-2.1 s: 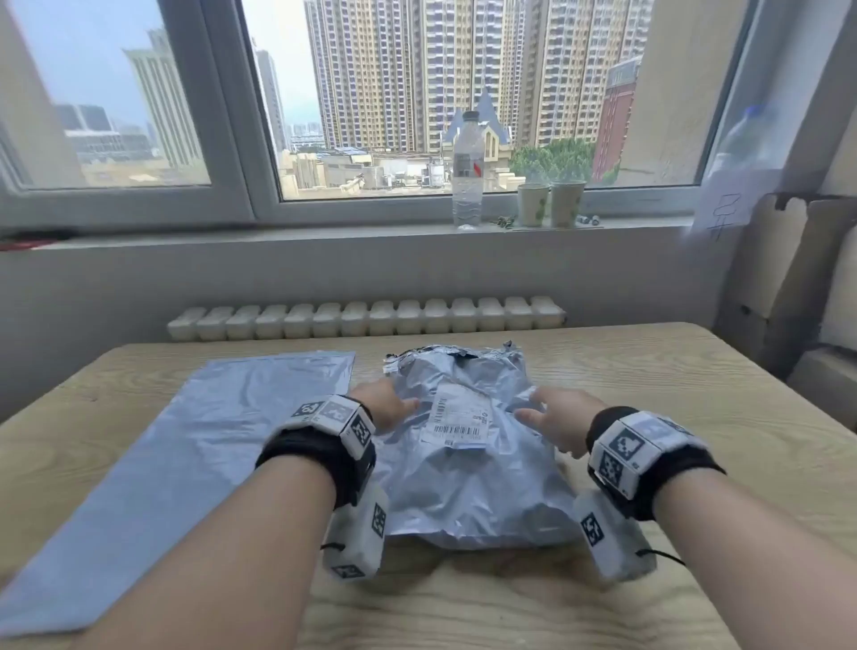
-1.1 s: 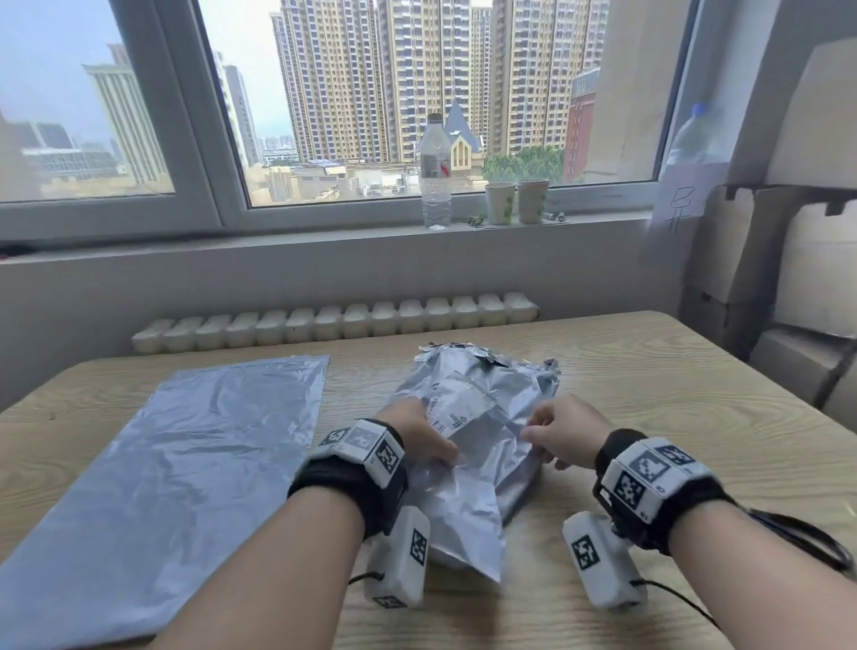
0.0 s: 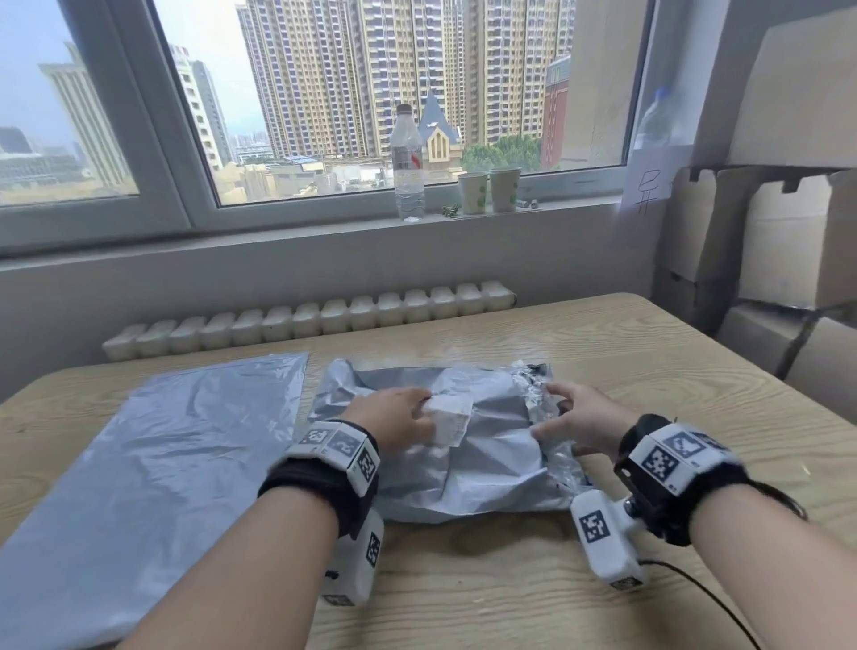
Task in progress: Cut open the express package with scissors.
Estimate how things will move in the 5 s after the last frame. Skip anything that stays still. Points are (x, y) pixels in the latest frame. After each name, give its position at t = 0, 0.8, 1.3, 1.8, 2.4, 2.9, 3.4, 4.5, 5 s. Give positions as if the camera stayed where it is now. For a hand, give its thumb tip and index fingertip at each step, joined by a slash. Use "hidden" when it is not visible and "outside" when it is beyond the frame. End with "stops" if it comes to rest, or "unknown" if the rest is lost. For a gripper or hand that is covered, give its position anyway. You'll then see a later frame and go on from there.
gray plastic express package: (449, 440) (417, 425) (416, 428) (416, 427) (419, 427) (418, 429) (413, 423) (437, 441) (437, 439)
black-handled scissors: (783, 500) (729, 487) (700, 479) (675, 497) (668, 503) (643, 494) (607, 428) (679, 465) (690, 483)
white express label: (442, 420) (391, 406) (399, 410) (398, 409) (401, 413) (398, 413) (396, 411) (435, 422) (435, 419)
left hand: (430, 418)/(431, 391) (502, 407)/(505, 406) (540, 444)/(518, 421) (526, 441)/(508, 429) (540, 444)/(503, 441) (510, 455)/(500, 456) (502, 432)/(505, 443) (545, 418)/(543, 431) (547, 404)/(545, 408)
right hand: (530, 437)/(537, 383) (606, 417)/(605, 411) (691, 467)/(675, 464) (642, 482)/(654, 465) (653, 507)/(652, 488) (611, 495)/(621, 489) (548, 431)/(567, 437) (595, 415)/(604, 462) (586, 408)/(586, 469)

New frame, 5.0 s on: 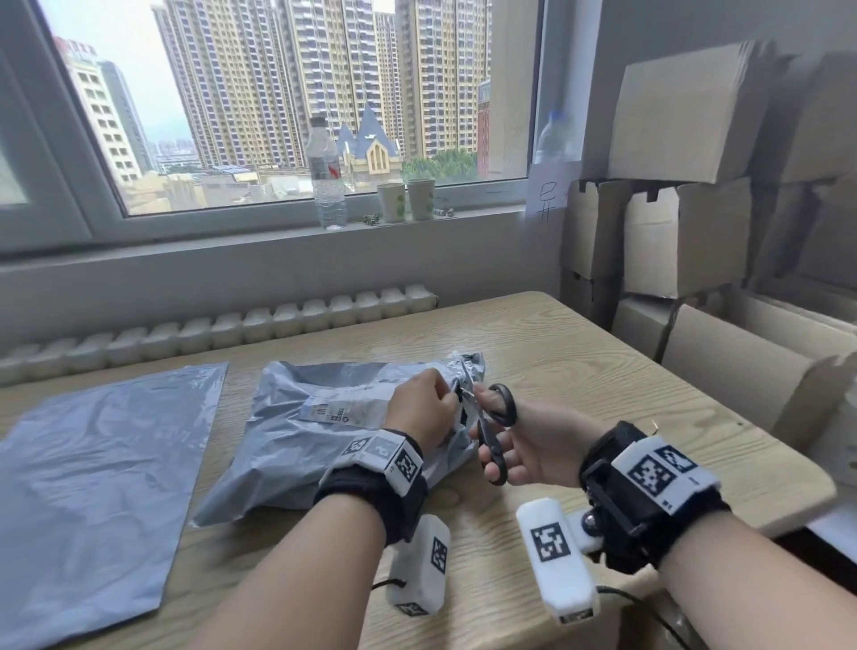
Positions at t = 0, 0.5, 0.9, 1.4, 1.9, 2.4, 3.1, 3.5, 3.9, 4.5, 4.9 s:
gray plastic express package: (348, 429) (345, 428) (347, 429) (343, 430) (341, 428) (337, 426) (341, 423) (343, 420) (342, 424) (337, 422) (330, 420)
black-handled scissors: (485, 414) (474, 411) (477, 413) (486, 407) (472, 400) (481, 391) (478, 389) (485, 386) (487, 393) (480, 393) (465, 383)
white express label: (345, 410) (342, 411) (344, 411) (338, 414) (332, 410) (328, 406) (332, 404) (335, 404) (332, 405) (326, 399) (319, 396)
left hand: (447, 388)/(446, 393) (453, 398)/(452, 403) (448, 402)/(447, 408) (443, 387)/(445, 369) (438, 361)/(440, 364) (430, 353)/(437, 355) (437, 359)/(443, 361) (467, 355)/(451, 338) (433, 356)/(437, 348) (432, 343)/(429, 341) (426, 335)/(427, 337)
right hand: (467, 385)/(472, 438) (457, 396)/(461, 424) (464, 398)/(468, 420) (470, 388)/(472, 420) (456, 378)/(457, 411) (470, 367)/(463, 402) (461, 373)/(459, 402) (471, 365)/(468, 394) (471, 368)/(467, 399) (465, 374)/(462, 406) (449, 363)/(449, 396)

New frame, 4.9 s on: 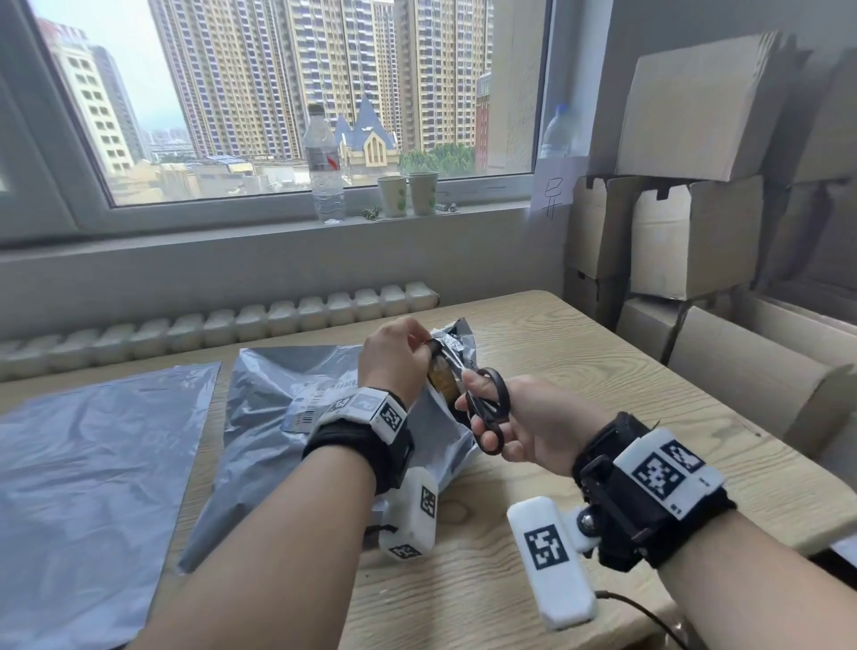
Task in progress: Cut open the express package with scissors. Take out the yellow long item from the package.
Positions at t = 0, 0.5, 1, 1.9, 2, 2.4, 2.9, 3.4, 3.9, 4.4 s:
gray plastic express package: (328, 429) (324, 429) (330, 430) (326, 432) (325, 433) (326, 433) (336, 432) (347, 441) (346, 439) (361, 438)
black-handled scissors: (475, 393) (470, 385) (471, 384) (473, 387) (477, 386) (475, 385) (486, 362) (544, 399) (549, 414) hidden
white express label: (317, 403) (312, 406) (311, 408) (305, 412) (303, 414) (308, 411) (302, 407) (303, 419) (306, 415) (353, 415)
left hand: (431, 339)/(432, 340) (430, 347)/(434, 347) (441, 353)/(443, 349) (419, 342)/(420, 337) (417, 341)/(418, 335) (418, 341)/(417, 339) (396, 356)/(402, 337) (414, 367)/(422, 353) (413, 369)/(422, 357) (348, 387)/(346, 375)
right hand: (458, 372)/(458, 406) (452, 363)/(454, 402) (453, 361)/(456, 397) (452, 365)/(452, 397) (457, 365)/(455, 396) (457, 365)/(456, 395) (469, 361)/(476, 363) (546, 404)/(555, 405) (553, 426)/(557, 413) (450, 384)/(439, 386)

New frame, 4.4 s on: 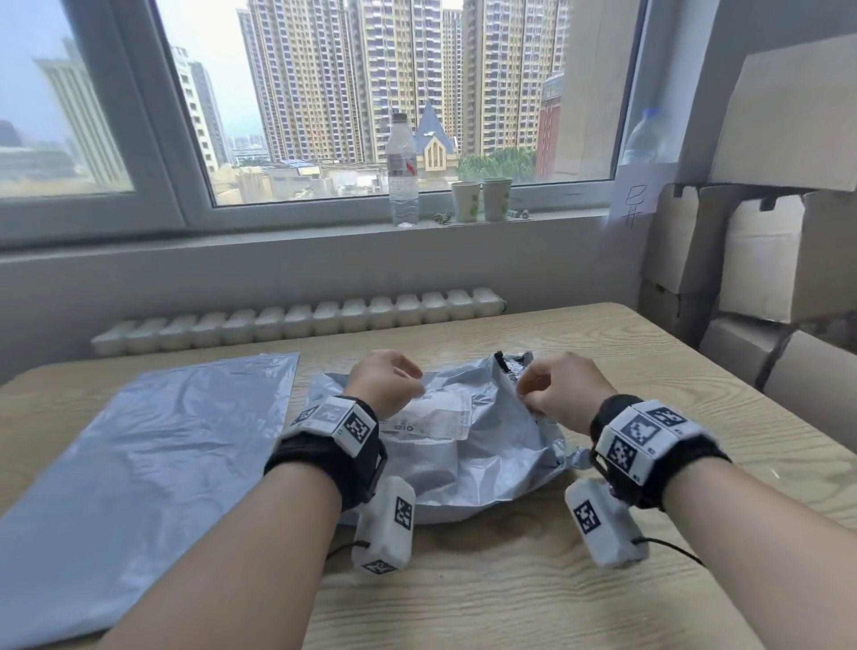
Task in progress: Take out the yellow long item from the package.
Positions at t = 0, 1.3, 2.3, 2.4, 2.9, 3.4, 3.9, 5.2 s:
gray plastic express package: (435, 440) (454, 418) (474, 426) (476, 427) (460, 421) (449, 421) (466, 434) (460, 430)
long yellow item in clear wrap: hidden (533, 374) (545, 395) (547, 385) hidden hidden hidden (572, 300)
white express label: (428, 415) (437, 387) (448, 400) (455, 401) (451, 402) (448, 403) (444, 404) (444, 388)
left hand: (425, 388)/(423, 376) (409, 434)/(430, 405) (412, 444)/(442, 417) (426, 443)/(457, 405) (570, 368)/(539, 383) (548, 374)/(543, 382) (422, 426)/(407, 388) (472, 445)/(421, 350)
right hand: (528, 394)/(516, 395) (554, 378)/(567, 383) (583, 353)/(583, 361) (575, 353)/(581, 360) (576, 346)/(588, 357) (592, 370)/(597, 358) (553, 409)/(554, 426) (598, 257)/(607, 249)

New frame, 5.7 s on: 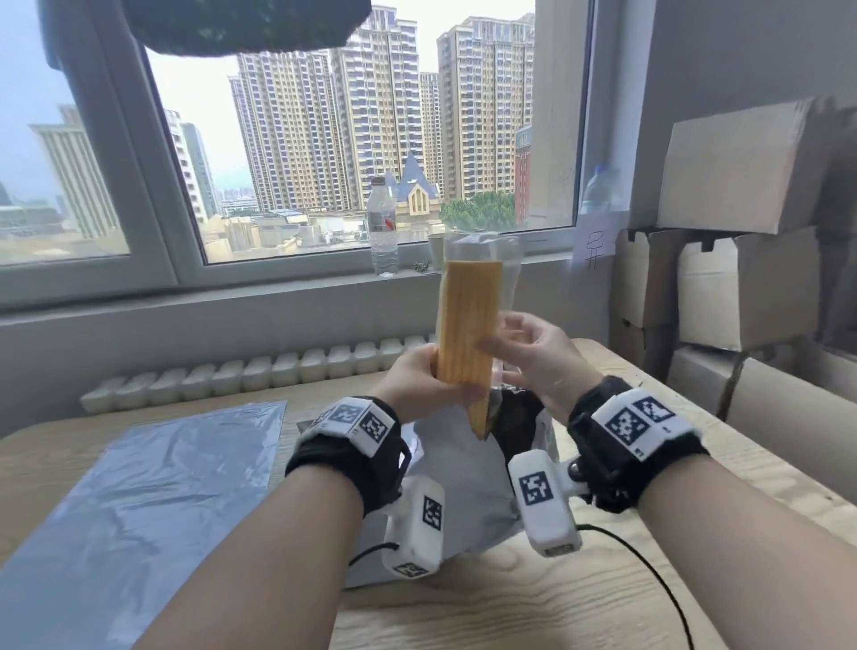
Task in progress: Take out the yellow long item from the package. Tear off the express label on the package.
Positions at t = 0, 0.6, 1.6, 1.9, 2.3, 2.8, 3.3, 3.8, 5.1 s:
gray plastic express package: (435, 489) (435, 489) (386, 494) (389, 489) (378, 512) (377, 528) (392, 523) (388, 519) (425, 481)
long yellow item in clear wrap: (469, 335) (476, 311) (527, 428) (513, 430) stops
white express label: hidden hidden hidden hidden hidden (365, 519) (370, 524) (384, 513) (401, 477)
left hand: (488, 395)/(483, 373) (468, 427)/(460, 407) (427, 390)/(425, 397) (382, 392)/(391, 402) (372, 483)/(372, 481) (352, 507)/(358, 498) (332, 559)/(332, 485) (289, 512)/(303, 463) (318, 446)/(321, 419)
right hand: (472, 340)/(485, 321) (476, 367)/(483, 325) (541, 409)/(540, 401) (474, 398)/(477, 408) (431, 453)/(453, 442) (394, 518)/(407, 513) (412, 545)/(443, 535) (409, 523)/(403, 461) (435, 529)/(443, 527)

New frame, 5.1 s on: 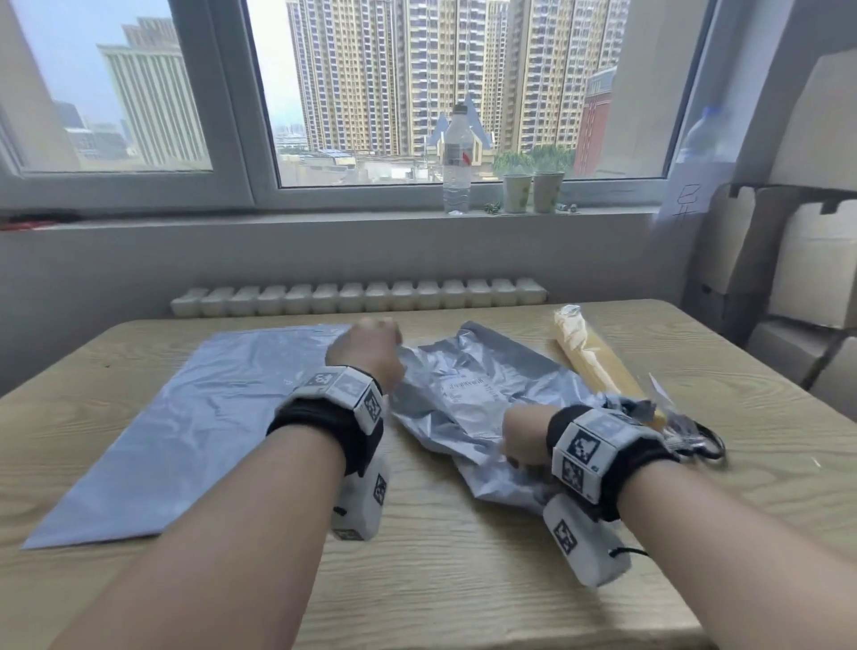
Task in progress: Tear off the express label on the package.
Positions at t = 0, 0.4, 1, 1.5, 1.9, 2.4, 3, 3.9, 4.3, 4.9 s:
gray plastic express package: (495, 409) (492, 455) (489, 448) (487, 451) (490, 454) (491, 453) stops
white express label: (475, 401) (467, 418) (458, 411) (460, 409) (463, 411) (463, 411) (466, 410) (470, 413) (474, 411) (468, 405)
left hand: (399, 361)/(401, 338) (427, 477)/(432, 417) (440, 461)/(429, 448) (440, 444)/(429, 452) (440, 448)/(431, 451) (440, 449)/(427, 448) (454, 448)/(440, 447) (458, 453)/(432, 453) (458, 454)/(433, 456) (453, 421)/(443, 412)
right hand: (506, 451)/(510, 452) (476, 413)/(477, 417) (445, 457)/(460, 446) (450, 447)/(455, 448) (462, 440)/(465, 448) (447, 433)/(470, 448) (479, 448)/(477, 454) (482, 427)/(487, 439) (482, 421)/(488, 435) (482, 434)/(485, 435)

